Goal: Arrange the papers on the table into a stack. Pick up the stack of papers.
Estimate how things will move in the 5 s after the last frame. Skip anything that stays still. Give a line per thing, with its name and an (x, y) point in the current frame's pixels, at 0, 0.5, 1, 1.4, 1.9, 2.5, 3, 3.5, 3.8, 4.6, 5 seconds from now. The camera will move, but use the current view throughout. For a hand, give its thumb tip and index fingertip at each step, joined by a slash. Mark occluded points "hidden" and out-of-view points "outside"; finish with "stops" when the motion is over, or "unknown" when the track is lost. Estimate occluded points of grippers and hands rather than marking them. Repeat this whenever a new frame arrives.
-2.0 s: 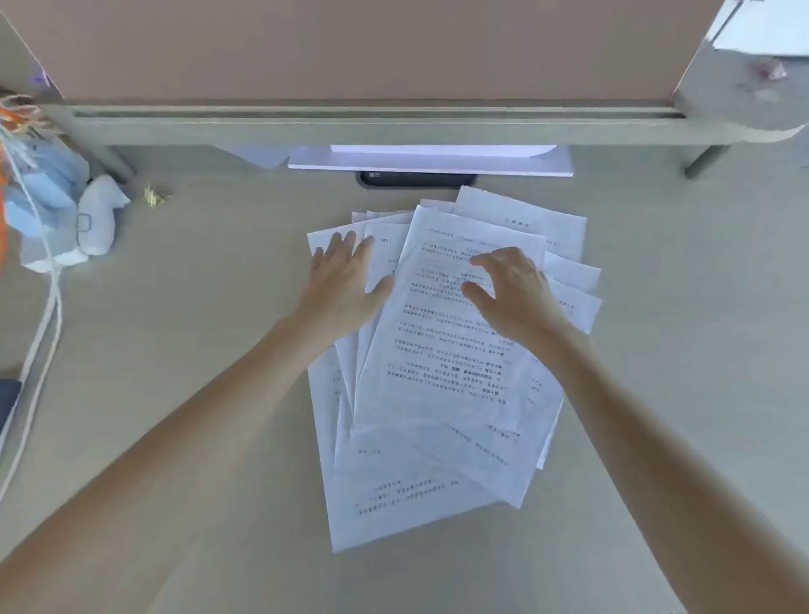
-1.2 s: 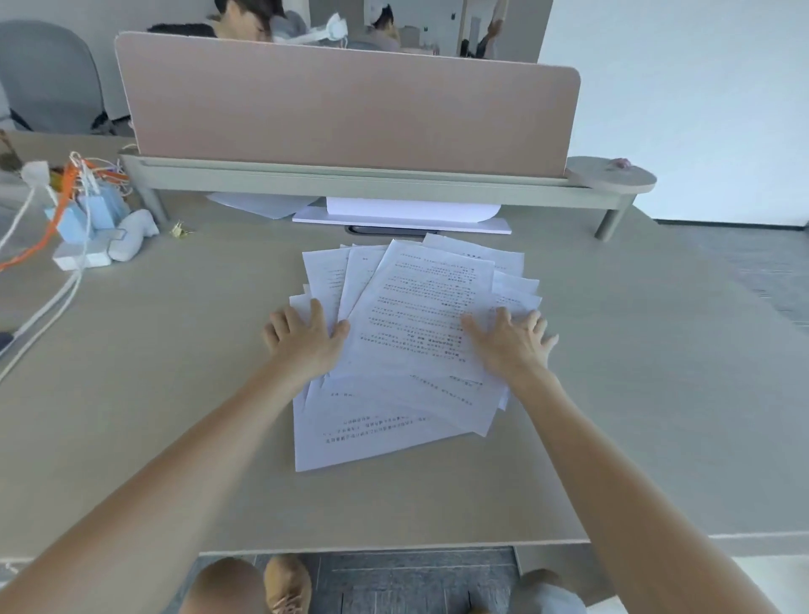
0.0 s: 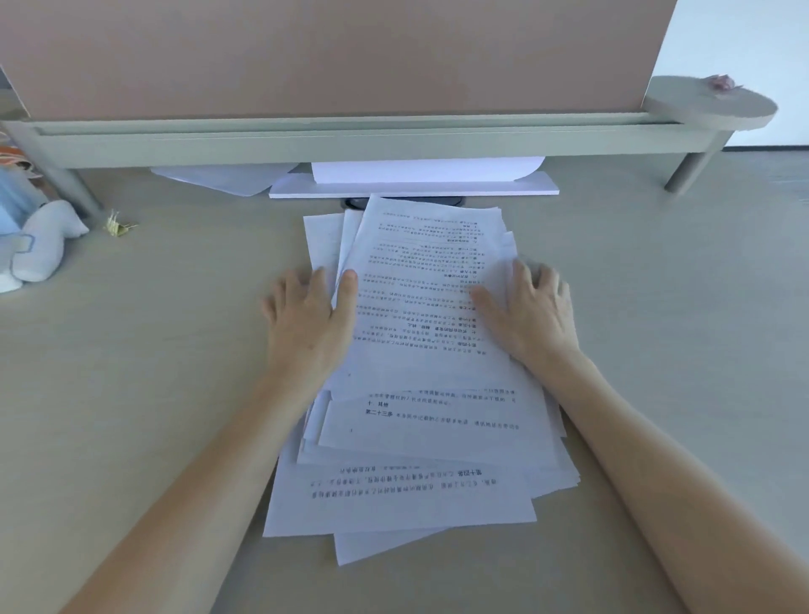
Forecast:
stack of printed white papers: (417, 367) (409, 365) (414, 365) (425, 364) (438, 274) (487, 55) (477, 186) (497, 201) (488, 220) (473, 198) (470, 209)
left hand: (346, 278)/(329, 286) (320, 306)/(290, 328) (332, 303)/(307, 313) (370, 308)/(365, 299) (383, 236)/(380, 211) (385, 87)/(374, 56) (411, 174)/(407, 148) (419, 149)/(416, 130) (413, 157)/(414, 134) (416, 207)/(416, 192) (424, 252)/(427, 243)
right hand: (477, 288)/(510, 280) (486, 297)/(511, 294) (502, 300)/(498, 291) (512, 312)/(506, 264) (531, 279)/(511, 248) (606, 124)/(611, 58) (586, 127)/(592, 78) (695, 18)/outside (661, 32)/outside (556, 195)/(556, 159) (550, 222)/(545, 190)

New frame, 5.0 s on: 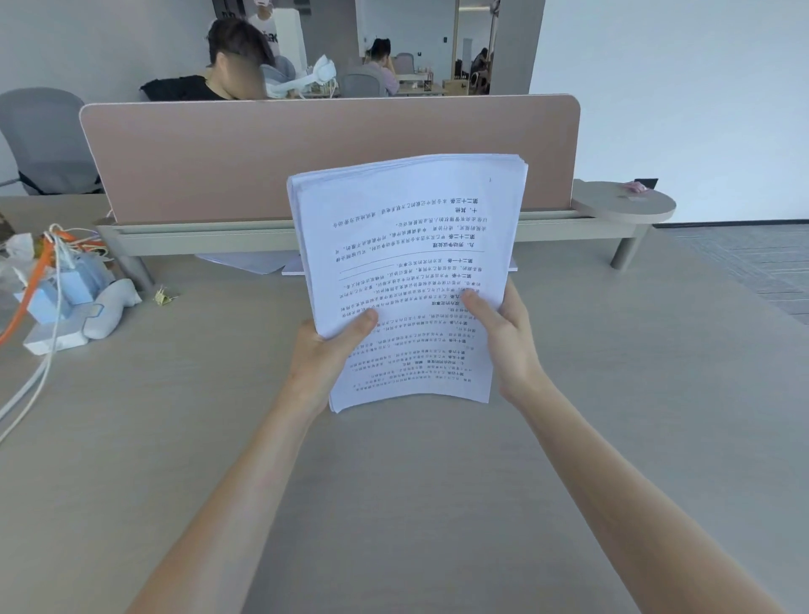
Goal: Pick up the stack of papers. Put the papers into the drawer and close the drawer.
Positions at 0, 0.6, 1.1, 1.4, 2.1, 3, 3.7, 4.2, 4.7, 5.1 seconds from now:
stack of printed white papers: (407, 285) (410, 287) (474, 334) (535, 372) outside hidden outside outside outside outside
left hand: (375, 315)/(375, 308) (382, 332)/(382, 329) (435, 336)/(439, 347) (479, 350)/(486, 360) (652, 580)/(647, 593) outside outside outside outside outside
right hand: (465, 294)/(464, 272) (477, 316)/(475, 333) (540, 344)/(532, 356) (597, 380)/(580, 367) outside outside outside outside unknown

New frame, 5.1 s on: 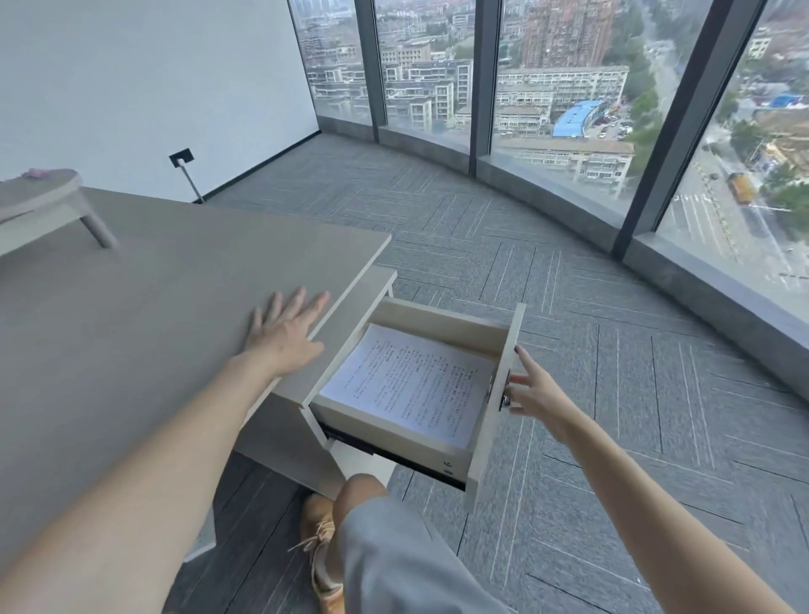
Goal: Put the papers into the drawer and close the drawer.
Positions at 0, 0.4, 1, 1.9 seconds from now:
light grey cabinet drawer: (415, 390) (382, 378) (364, 367) (355, 349)
left hand: (318, 345)/(323, 291) (321, 333)/(334, 280) (325, 327)/(337, 274) (330, 325)/(332, 277)
right hand: (503, 395)/(515, 344) (426, 371)/(447, 327) (365, 364)/(387, 322) (356, 349)/(369, 318)

